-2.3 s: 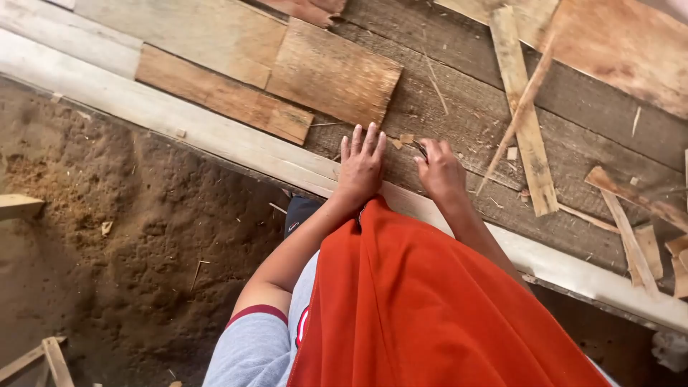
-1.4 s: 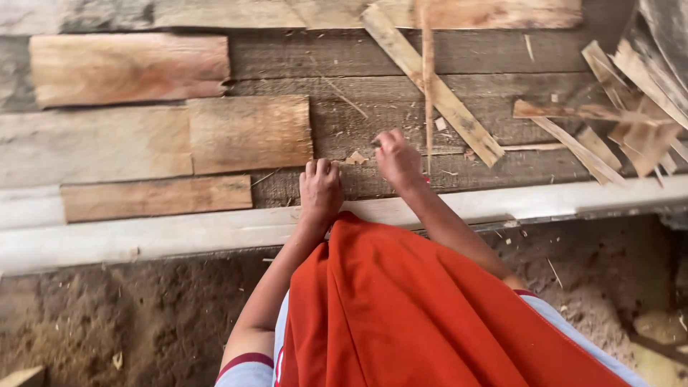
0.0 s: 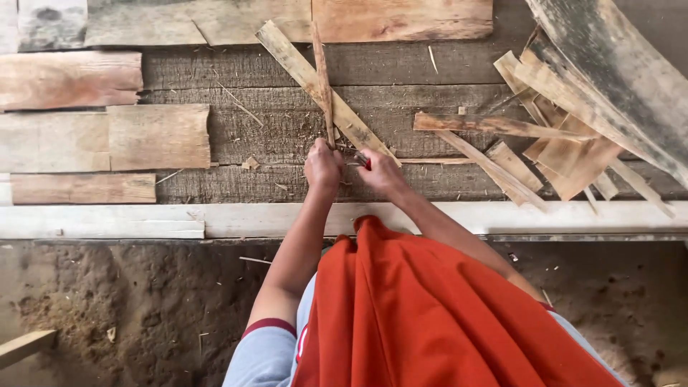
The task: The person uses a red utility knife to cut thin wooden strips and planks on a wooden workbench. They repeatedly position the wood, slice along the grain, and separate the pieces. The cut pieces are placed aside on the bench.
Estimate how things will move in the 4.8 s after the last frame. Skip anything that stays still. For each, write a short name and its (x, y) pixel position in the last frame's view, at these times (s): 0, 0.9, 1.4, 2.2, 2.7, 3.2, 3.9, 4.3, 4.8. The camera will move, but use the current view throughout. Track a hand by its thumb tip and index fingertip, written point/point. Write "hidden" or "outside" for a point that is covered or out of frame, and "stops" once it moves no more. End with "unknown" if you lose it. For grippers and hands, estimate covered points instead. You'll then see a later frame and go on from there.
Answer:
red utility knife: (362, 161) (367, 141) (371, 143) (379, 115) (390, 125) (365, 158) (338, 145) (312, 131) (315, 129)
long pale wooden slat: (326, 97) (326, 97) (326, 97) (342, 76) (357, 76) (270, 108) (273, 113) stops
thin reddish wood strip: (324, 81) (345, 67) (368, 103) (368, 103) (368, 103) (368, 103) (368, 103) (337, 124) (372, 132)
left hand: (334, 153)/(326, 150) (350, 158)/(351, 159) (316, 168)/(315, 161) (318, 151)/(295, 135) (344, 128)/(344, 111) (282, 150)/(265, 136) (342, 159)/(338, 144) (318, 150)/(300, 131) (332, 155)/(328, 131)
right hand: (356, 173)/(357, 163) (337, 140)/(345, 128) (358, 153)/(368, 124) (356, 127)/(368, 129) (360, 131)/(372, 132) (342, 169)/(319, 157) (345, 114)/(347, 107) (351, 165)/(345, 149) (390, 149)/(382, 138)

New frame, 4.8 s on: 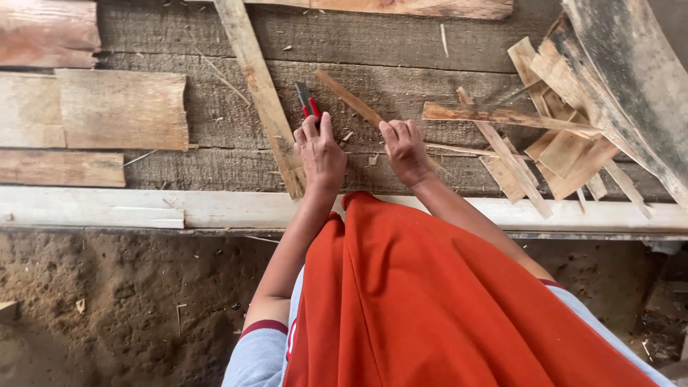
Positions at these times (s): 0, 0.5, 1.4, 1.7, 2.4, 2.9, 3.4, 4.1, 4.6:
red utility knife: (310, 110) (314, 123) stops
thin reddish wood strip: (371, 116) (471, 93) (453, 80) (396, 106) (385, 129) (388, 132) (389, 137) hidden hidden
bundle of thin wood offcuts: (503, 118) (511, 118) (509, 117) (430, 135) (411, 148) (415, 153) (411, 153) (394, 165) (346, 171)
left hand: (328, 141)/(325, 114) (402, 156)/(404, 136) (477, 147)/(453, 119) (426, 127)/(441, 123) (413, 135)/(416, 129) (418, 137)/(418, 135) (422, 142)/(420, 137) (402, 149)/(399, 145) (345, 156)/(343, 155)
right hand: (389, 136)/(382, 124) (479, 138)/(493, 98) (483, 124)/(488, 93) (429, 158)/(430, 124) (468, 123)/(480, 110) (492, 161)/(481, 133) (474, 122)/(475, 109) (408, 172)/(400, 137) (450, 120)/(443, 112)

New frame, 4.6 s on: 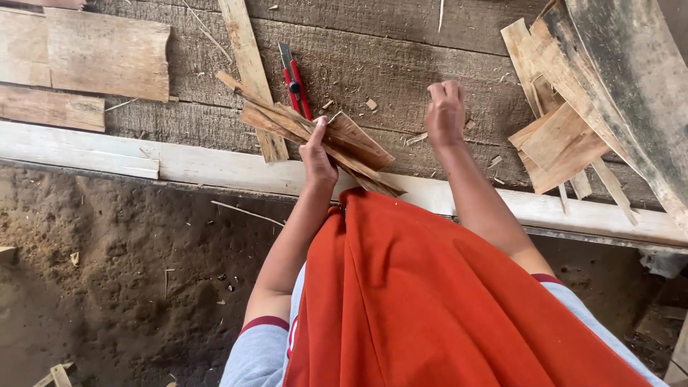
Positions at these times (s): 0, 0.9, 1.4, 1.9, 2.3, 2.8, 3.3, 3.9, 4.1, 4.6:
bundle of thin wood offcuts: (317, 138) (308, 129) (322, 120) (363, 118) (490, 155) (619, 195) outside outside outside outside
left hand: (321, 125)/(320, 125) (310, 115)/(313, 112) (331, 107)/(332, 104) (375, 104)/(379, 102) (502, 143)/(499, 140) (636, 174)/(627, 169) outside outside outside outside
right hand: (435, 102)/(428, 93) (417, 133)/(413, 116) (388, 153)/(380, 143) (450, 120)/(450, 116) (511, 167)/(516, 169) (616, 232)/(645, 191) outside outside outside outside

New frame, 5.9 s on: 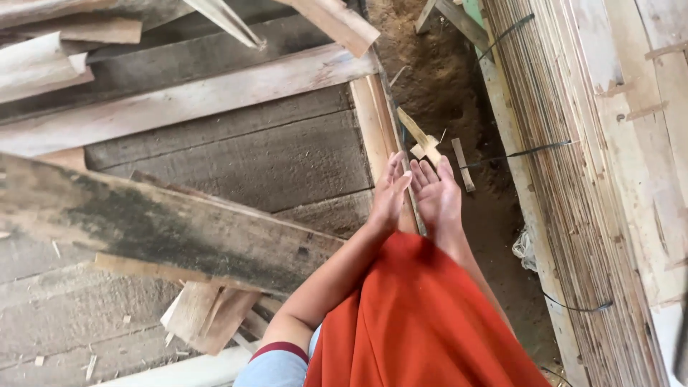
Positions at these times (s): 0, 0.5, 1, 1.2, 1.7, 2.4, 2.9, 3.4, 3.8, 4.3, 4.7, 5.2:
long dark-stained veneer sheet: (140, 226) (140, 226) (207, 260) (162, 298) (116, 302) (101, 319) (91, 339) (126, 322) (110, 346) (177, 302) (282, 248) (308, 243)
stack of weathered veneer sheets: hidden hidden (191, 327) (191, 327) (191, 327) (218, 290) (226, 308) (265, 290) (288, 258) (396, 306) stops
rectangular orange-brown veneer piece: (218, 315) (218, 315) (218, 315) (218, 315) (218, 315) (218, 315) (218, 315) (218, 315) (218, 315) (228, 300) (236, 288) (243, 300)
short pale veneer pieces: (191, 310) (191, 310) (191, 310) (191, 310) (191, 310) (191, 310) (191, 310) (191, 310) (191, 310) (191, 310) (199, 283) (193, 314)
left hand: (410, 175)/(400, 152) (340, 255)/(339, 241) (241, 307)/(226, 303) (205, 332)/(206, 313) (212, 336)/(222, 327) (199, 346)/(199, 346) (194, 356)/(196, 354) (224, 347)/(229, 334) (209, 377)/(219, 353) (209, 342)/(220, 331) (181, 327)/(159, 322) (184, 349)/(177, 335)
right hand: (439, 165)/(443, 156) (336, 245)/(333, 235) (307, 263)/(319, 252) (279, 296)/(290, 282) (253, 277)/(272, 251) (261, 250)/(261, 241) (210, 260)/(213, 246) (238, 292)/(266, 252) (241, 264)/(273, 221) (229, 327)/(226, 297) (286, 287)/(292, 256) (243, 324)/(255, 308)

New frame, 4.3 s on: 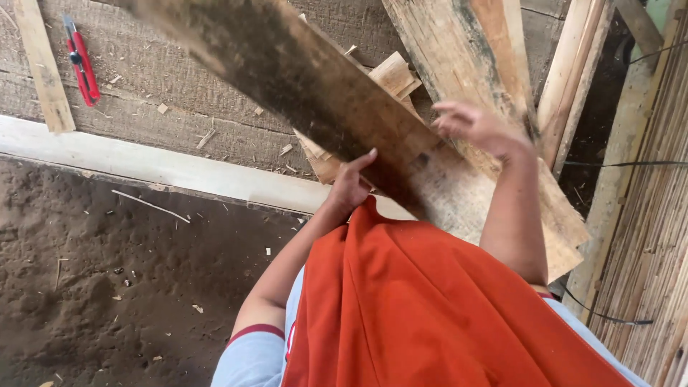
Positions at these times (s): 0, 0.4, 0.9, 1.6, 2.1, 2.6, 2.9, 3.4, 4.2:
long dark-stained veneer sheet: (339, 108) (474, 98) (478, 117) stops
rectangular orange-brown veneer piece: (358, 139) (379, 129) (375, 146) (457, 82) (415, 93) (384, 122) (344, 107) (336, 108) (153, 130)
short pale veneer pieces: (391, 77) (367, 100) (362, 119) (356, 98) (368, 100) stops
left hand: (378, 146)/(380, 146) (349, 124)/(335, 108) (339, 146)/(327, 136) (349, 149)/(343, 134) (377, 135)/(376, 121) (358, 146)/(354, 139) (329, 132)/(329, 126) (322, 139)/(315, 133) (93, 157)/(99, 149)
right hand: (439, 125)/(434, 104) (497, 119)/(514, 95) (402, 151)/(410, 146) (459, 130)/(465, 121) (433, 130)/(439, 118) (427, 77)/(418, 84) (386, 115)/(383, 104) (377, 134)/(379, 115) (217, 110)/(220, 95)

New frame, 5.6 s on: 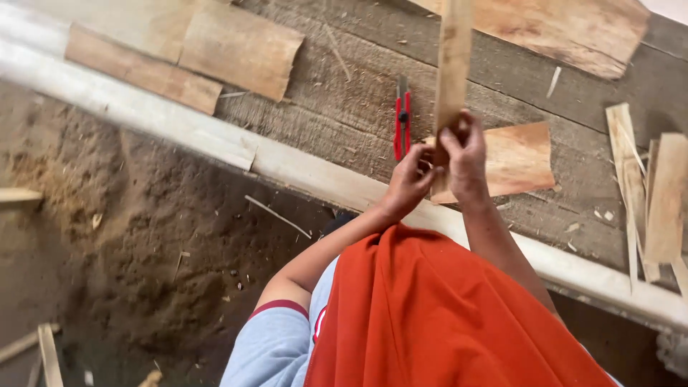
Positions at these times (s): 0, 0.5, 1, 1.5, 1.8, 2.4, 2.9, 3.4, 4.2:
red utility knife: (402, 118) (402, 118) (402, 118) (402, 118) (402, 118) (402, 118) (402, 118) (445, 116) (588, 167)
long pale wooden slat: (453, 65) (637, 131) (611, 143) stops
rectangular orange-brown veneer piece: (497, 161) (510, 153) (510, 151) (427, 53) (360, 24) (354, 9) (368, 35) (379, 90) (462, 124)
left hand: (444, 167)/(438, 150) (464, 172)/(467, 142) (481, 143)/(477, 128) (365, 88)/(356, 54) (321, 81)/(303, 43) (340, 57)/(337, 27) (355, 45)/(351, 41) (353, 99)/(346, 94) (441, 142)/(428, 137)
right hand: (442, 128)/(457, 110) (586, 181)/(618, 187) (564, 145)/(577, 132) (489, 73)/(494, 71) (428, 39)/(429, 36) (425, 33)/(425, 31) (462, 19)/(458, 10) (440, 130)/(449, 114) (574, 172)/(607, 164)

